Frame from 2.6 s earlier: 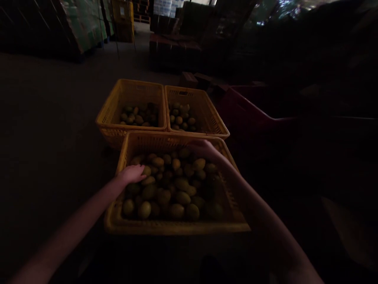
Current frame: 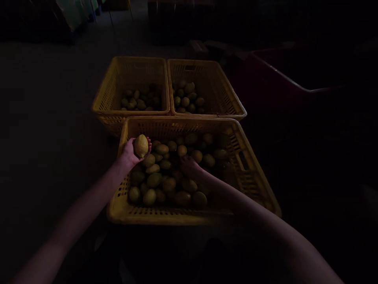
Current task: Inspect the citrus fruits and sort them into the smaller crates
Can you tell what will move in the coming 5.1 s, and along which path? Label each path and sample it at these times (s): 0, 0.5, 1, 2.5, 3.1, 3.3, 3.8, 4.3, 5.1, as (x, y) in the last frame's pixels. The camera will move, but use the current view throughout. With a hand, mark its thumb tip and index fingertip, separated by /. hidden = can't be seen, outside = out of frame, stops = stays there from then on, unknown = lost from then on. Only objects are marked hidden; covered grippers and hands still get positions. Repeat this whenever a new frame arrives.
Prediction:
yellow lemon: (141, 146) (150, 142) (162, 136) (160, 135) (167, 134) (173, 126) (180, 130) (175, 133) (173, 143)
green lemon with pale patch: hidden (185, 144) (187, 137) (181, 144) (186, 140) (197, 131) (200, 131) (192, 133) (185, 139)
left hand: (139, 139)/(146, 136) (148, 131)/(156, 130) (158, 123)/(168, 128) (155, 129)/(162, 128) (163, 125)/(167, 127) (178, 131)/(170, 120) (182, 139)/(179, 122) (172, 125)/(177, 125) (170, 132)/(180, 130)
right hand: (183, 169)/(177, 172) (190, 139)/(184, 137) (196, 131)/(182, 134) (184, 135)/(179, 140) (190, 134)/(189, 134) (189, 138)/(204, 128) (191, 140)/(207, 126) (200, 133)/(195, 130) (177, 144)/(188, 125)

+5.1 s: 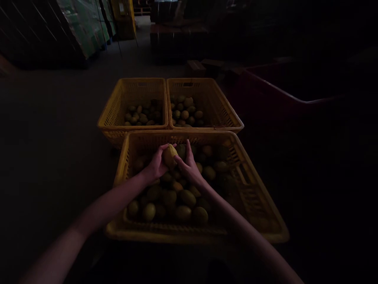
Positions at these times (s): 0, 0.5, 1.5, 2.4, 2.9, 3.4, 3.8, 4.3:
yellow lemon: (170, 156) (177, 158) (178, 161) (179, 162) (177, 158) (184, 160) (195, 165) (191, 147)
green lemon with pale patch: (181, 151) (185, 151) (163, 158) (164, 159) (158, 153) (158, 151) (163, 164) (161, 150)
left hand: (166, 145)/(176, 144) (168, 146)/(182, 145) (160, 142)/(168, 152) (162, 143)/(170, 153) (152, 142)/(160, 146) (158, 141)/(166, 141) (167, 150)/(172, 158) (160, 138)/(167, 139)
right hand: (173, 157)/(184, 139) (166, 168)/(175, 147) (169, 166)/(175, 149) (173, 165)/(173, 152) (175, 158)/(178, 155) (188, 151)/(179, 155) (197, 152)/(185, 154) (195, 143)/(192, 138)

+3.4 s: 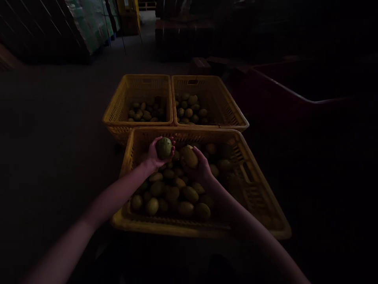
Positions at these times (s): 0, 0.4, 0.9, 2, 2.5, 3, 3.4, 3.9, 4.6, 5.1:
yellow lemon: (189, 157) (200, 162) (197, 143) (202, 143) (206, 135) (194, 136) (190, 135) (177, 132) (158, 129) (153, 127)
green lemon with pale patch: (164, 148) (169, 160) (167, 146) (163, 143) (165, 139) (156, 135) (156, 134) (165, 136) (199, 105) (189, 120)
left hand: (163, 138)/(171, 137) (173, 146)/(178, 154) (166, 135)/(172, 135) (157, 124)/(158, 122) (161, 125)/(163, 118) (148, 130)/(153, 116) (150, 126)/(153, 115) (152, 121)/(162, 114) (145, 111)/(157, 112) (135, 99)/(156, 110)
right hand: (193, 148)/(184, 151) (203, 149)/(191, 151) (202, 140)/(198, 134) (211, 117)/(204, 128) (213, 117)/(208, 118) (203, 123)/(199, 114) (199, 122)/(195, 113) (194, 115)/(186, 109) (174, 132)/(205, 87) (184, 145)/(193, 101)

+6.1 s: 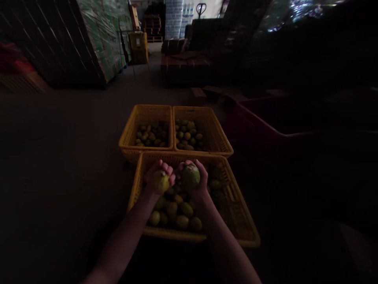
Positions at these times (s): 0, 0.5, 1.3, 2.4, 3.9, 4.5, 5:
yellow lemon: (160, 181) (161, 174) (162, 165) (155, 158) (164, 139) hidden hidden
green lemon with pale patch: (190, 177) (185, 164) (182, 169) (180, 164) (207, 166) (171, 186) hidden
right hand: (195, 160)/(187, 164) (193, 157)/(185, 150) (188, 159)/(187, 156) (190, 160)/(185, 152) (215, 159)/(213, 152) (174, 186)/(181, 172) (195, 158)/(195, 159)

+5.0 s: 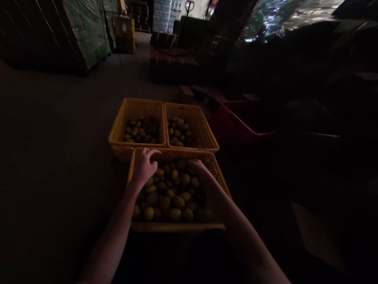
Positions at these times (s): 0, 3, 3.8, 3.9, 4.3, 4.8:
round yellow lemon: hidden (185, 173) (178, 160) (177, 160) (176, 158) (174, 156)
left hand: (152, 163)/(161, 154) (193, 181)/(186, 167) (186, 170)/(178, 150) (185, 169)/(177, 150) (186, 169)/(172, 146) (183, 165)/(170, 148)
right hand: (188, 155)/(188, 155) (210, 157)/(201, 156) (203, 160)/(196, 155) (202, 161)/(196, 154) (194, 166)/(210, 150) (195, 165)/(206, 151)

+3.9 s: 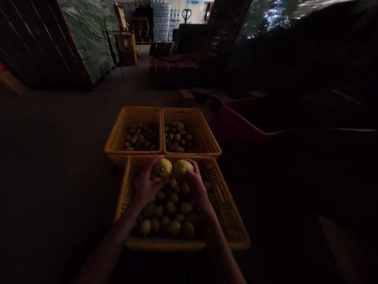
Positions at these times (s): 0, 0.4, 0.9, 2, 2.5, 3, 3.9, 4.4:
round yellow lemon: (163, 168) (162, 167) (159, 164) hidden (152, 166) (152, 167) (153, 169) (156, 181)
green lemon: (183, 170) (185, 166) (181, 166) (173, 174) (177, 169) (184, 173) (179, 173) (175, 183)
left hand: (172, 179)/(162, 158) (172, 179)/(157, 153) (169, 174)/(155, 156) unknown
right hand: (188, 169)/(184, 161) (180, 175)/(197, 157) (182, 174)/(189, 159) (169, 176)/(172, 162) (184, 163)/(177, 163) (190, 166)/(187, 165) (186, 162)/(179, 164) (180, 169)/(173, 175)

